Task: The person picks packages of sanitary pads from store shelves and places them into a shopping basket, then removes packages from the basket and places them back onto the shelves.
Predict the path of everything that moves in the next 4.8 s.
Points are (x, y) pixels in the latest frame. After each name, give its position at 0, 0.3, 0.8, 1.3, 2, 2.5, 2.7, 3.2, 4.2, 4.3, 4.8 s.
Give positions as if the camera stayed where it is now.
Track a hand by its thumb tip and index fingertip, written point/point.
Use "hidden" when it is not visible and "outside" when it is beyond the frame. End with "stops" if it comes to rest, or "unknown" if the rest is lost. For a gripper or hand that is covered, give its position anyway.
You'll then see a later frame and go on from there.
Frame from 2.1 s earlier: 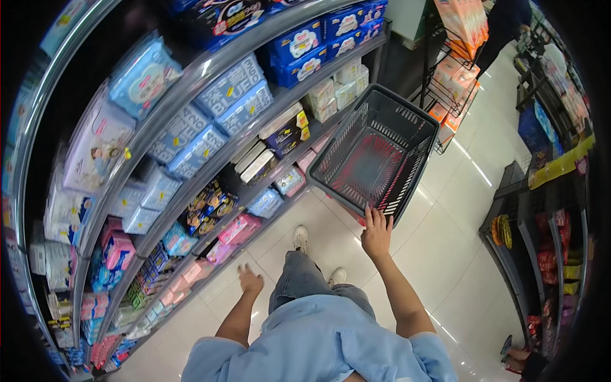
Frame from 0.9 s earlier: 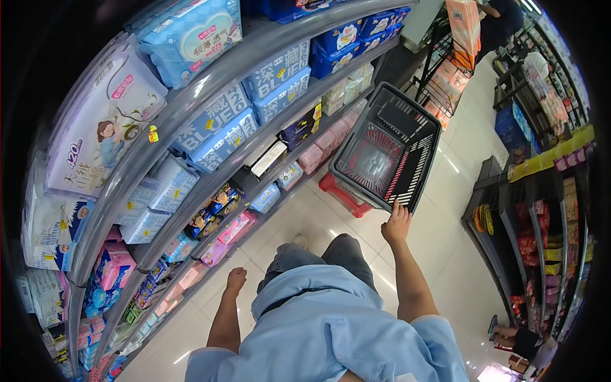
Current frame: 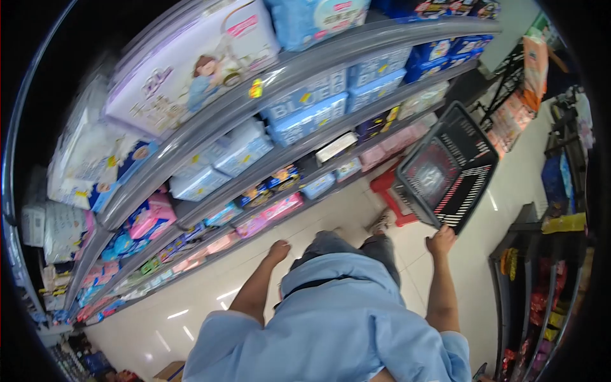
black plastic shopping basket: (449, 169) (446, 170) (432, 181) (417, 196) (418, 197) (417, 203) (413, 204) (396, 215) (395, 216) (394, 215) (389, 218)
red plastic stool: (397, 194) (397, 196) (403, 201) (398, 208) (397, 204) (397, 208) (380, 214) (382, 214) (385, 217) (387, 215) (382, 219)
left hand: (291, 246)/(288, 244) (291, 239)/(288, 236) (288, 258)/(286, 257) (308, 240)/(305, 237) (308, 229)/(304, 223) (252, 244)/(252, 240) (255, 240)/(255, 236) (250, 244)/(251, 243) (243, 242)/(242, 241) (238, 244)/(236, 246) (243, 249)/(243, 249)
right hand: (429, 239)/(446, 223) (430, 239)/(445, 224) (407, 254)/(416, 241) (388, 276)/(393, 264) (381, 270)/(391, 262) (374, 257)/(383, 254) (372, 258)/(382, 255) (348, 274)/(359, 268) (342, 268)/(358, 258) (343, 270)/(357, 259) (334, 274)/(346, 267)

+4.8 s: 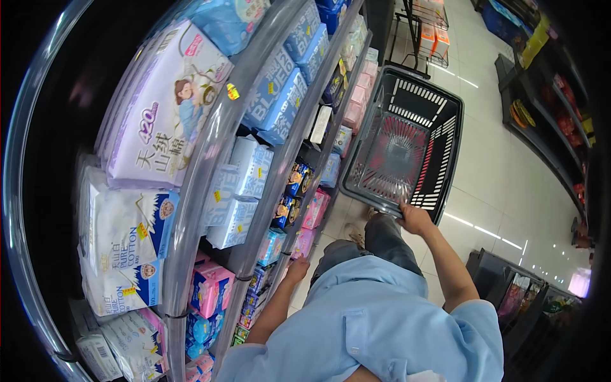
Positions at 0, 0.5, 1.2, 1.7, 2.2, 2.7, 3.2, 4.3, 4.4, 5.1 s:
black plastic shopping basket: (404, 143) (396, 163) (395, 167) (393, 166) (393, 161) (400, 152) (398, 154) (400, 160) stops
red plastic stool: (399, 156) (393, 167) stops
black and blue sanitary pad packs: (300, 180) (300, 180) (280, 178) (296, 229) (373, 212) (386, 167) (399, 160) (396, 146) stops
left hand: (309, 264)/(308, 265) (287, 217)/(271, 208) (288, 183)/(267, 182) (304, 239)/(273, 227) (383, 233)/(359, 201) (391, 178)/(375, 149) (402, 168)/(389, 140) (364, 157)/(360, 136) (330, 168)/(319, 150) (298, 182)/(282, 171)
right hand: (398, 222)/(403, 209) (392, 244)/(398, 230) (393, 244)/(397, 229) (393, 244)/(396, 228) (393, 244)/(396, 227) (402, 227)/(399, 219) (405, 231)/(401, 218) (404, 224)/(406, 203) (400, 214)/(404, 192) (305, 170)/(315, 171)

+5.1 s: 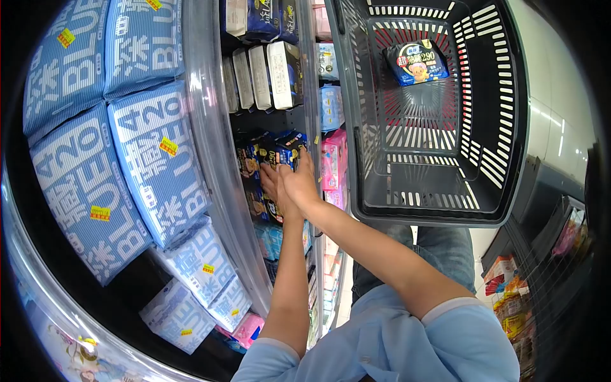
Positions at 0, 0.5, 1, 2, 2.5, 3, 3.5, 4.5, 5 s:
black and blue sanitary pad packs: (285, 152) (284, 192) (441, 117) (432, 105) stops
black and blue sanitary pad packs: (251, 158) (251, 158) (251, 158) (255, 151) (263, 144) (321, 211) (445, 149) stops
black and blue sanitary pad packs: hidden hidden hidden hidden hidden hidden (316, 199) (238, 147) (236, 148)
left hand: (288, 169)/(261, 165) (307, 220)/(266, 222) (446, 151)/(447, 105) (272, 154)/(239, 159) (280, 158)/(237, 164) (344, 236)/(298, 254) (452, 185)/(460, 140) (251, 146)/(217, 156) (240, 144)/(218, 156)
right hand: (285, 165)/(304, 149) (309, 216)/(314, 188) (471, 162)/(466, 139) (450, 178)/(442, 164) (445, 194)/(439, 179) (458, 218)/(454, 204) (489, 168)/(478, 153) (460, 182)/(469, 149) (454, 185)/(458, 153)

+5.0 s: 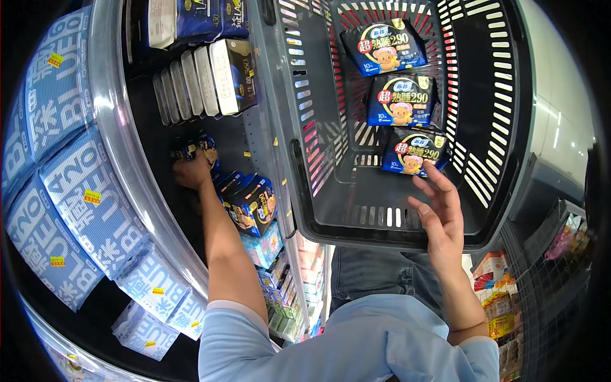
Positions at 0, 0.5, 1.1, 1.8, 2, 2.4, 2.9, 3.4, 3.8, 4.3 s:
black and blue sanitary pad packs: (196, 154) (205, 147) (262, 257) (363, 167) stops
black and blue sanitary pad packs: (251, 203) (251, 203) (251, 203) (251, 203) (247, 198) (250, 192) (247, 194) (262, 239) (429, 152) (445, 150)
left hand: (200, 149)/(180, 163) (216, 155)/(169, 167) (291, 298)/(222, 325) (302, 242)/(247, 229) (264, 223)/(222, 218) (270, 213)/(233, 212) (261, 220)/(218, 217) (288, 318)/(214, 329) (444, 242)/(392, 210) (251, 230)/(217, 224)
right hand: (422, 209)/(430, 168) (411, 219)/(422, 183) (426, 247)/(422, 225) (416, 240)/(417, 219) (414, 238)/(414, 219) (415, 234)/(416, 212) (415, 232)/(416, 211) (415, 239)/(415, 216) (496, 223)/(502, 182) (462, 202)/(491, 170)

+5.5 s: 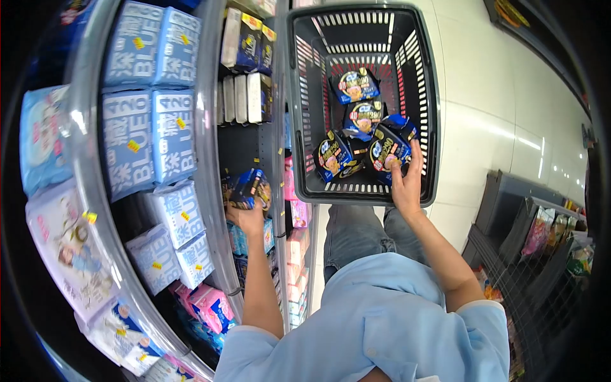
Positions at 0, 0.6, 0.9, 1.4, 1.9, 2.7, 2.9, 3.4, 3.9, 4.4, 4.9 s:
black and blue sanitary pad packs: (392, 146) (395, 152) (398, 154) (392, 158) (392, 154) (386, 149) (384, 148) (384, 148) (387, 149) (391, 152) (393, 152)
black and blue sanitary pad packs: (247, 190) (289, 240) (346, 137) (367, 102) (370, 96) stops
black and blue sanitary pad packs: hidden hidden hidden hidden hidden (220, 187) (220, 185) (222, 186) (238, 179) (271, 219) (329, 186)
left hand: (256, 200)/(225, 202) (303, 256)/(248, 255) (351, 162)/(294, 141) (365, 140)/(357, 101) (355, 153)/(350, 127) (228, 193)/(206, 193) (230, 189)/(208, 192) (226, 185)/(209, 194) (243, 180)/(217, 190) (283, 231)/(244, 232) (336, 208)/(282, 187)
right hand: (396, 160)/(414, 141) (393, 162)/(410, 140) (396, 164)/(413, 141) (397, 164)/(412, 142) (398, 164)/(412, 141) (399, 164)/(410, 142) (399, 163)/(411, 143) (398, 164)/(412, 142) (396, 163)/(410, 141) (398, 166)/(411, 142) (402, 173)/(416, 144)

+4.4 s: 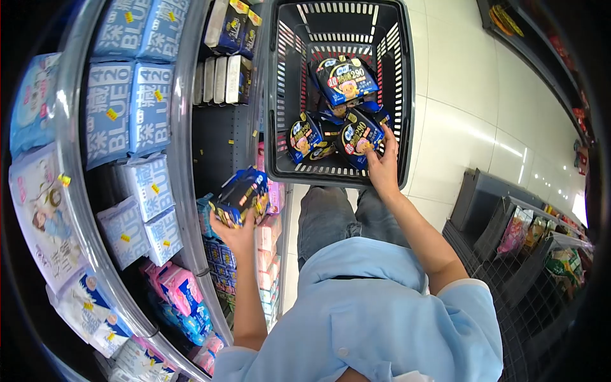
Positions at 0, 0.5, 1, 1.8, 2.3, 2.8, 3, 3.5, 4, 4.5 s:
black and blue sanitary pad packs: (363, 136) (364, 134) (366, 136) (367, 123) (367, 128) (366, 128) (366, 129) (363, 136) (360, 129) (360, 129)
black and blue sanitary pad packs: (241, 197) (296, 159) (328, 149) (351, 160) (350, 166) (349, 163) (346, 157) (353, 168) stops
light blue sanitary pad packs: (209, 216) (209, 216) (209, 216) (209, 216) (209, 216) (209, 216) (209, 216) (209, 216) (209, 216) (225, 214)
left hand: (251, 210)/(213, 209) (302, 183)/(249, 157) (334, 171)/(307, 123) (346, 180)/(346, 150) (338, 187)/(340, 155) (334, 183)/(338, 154) (336, 182)/(324, 148) (360, 196)/(331, 161) (252, 234)/(229, 225) (237, 218)/(208, 216)
right hand: (370, 149)/(384, 127) (373, 156)/(389, 128) (375, 161)/(392, 131) (371, 165)/(376, 134) (371, 167)/(378, 135) (369, 164)/(379, 134) (370, 163)/(382, 134) (368, 181)/(371, 154) (367, 177)/(377, 154) (370, 176)/(380, 154)

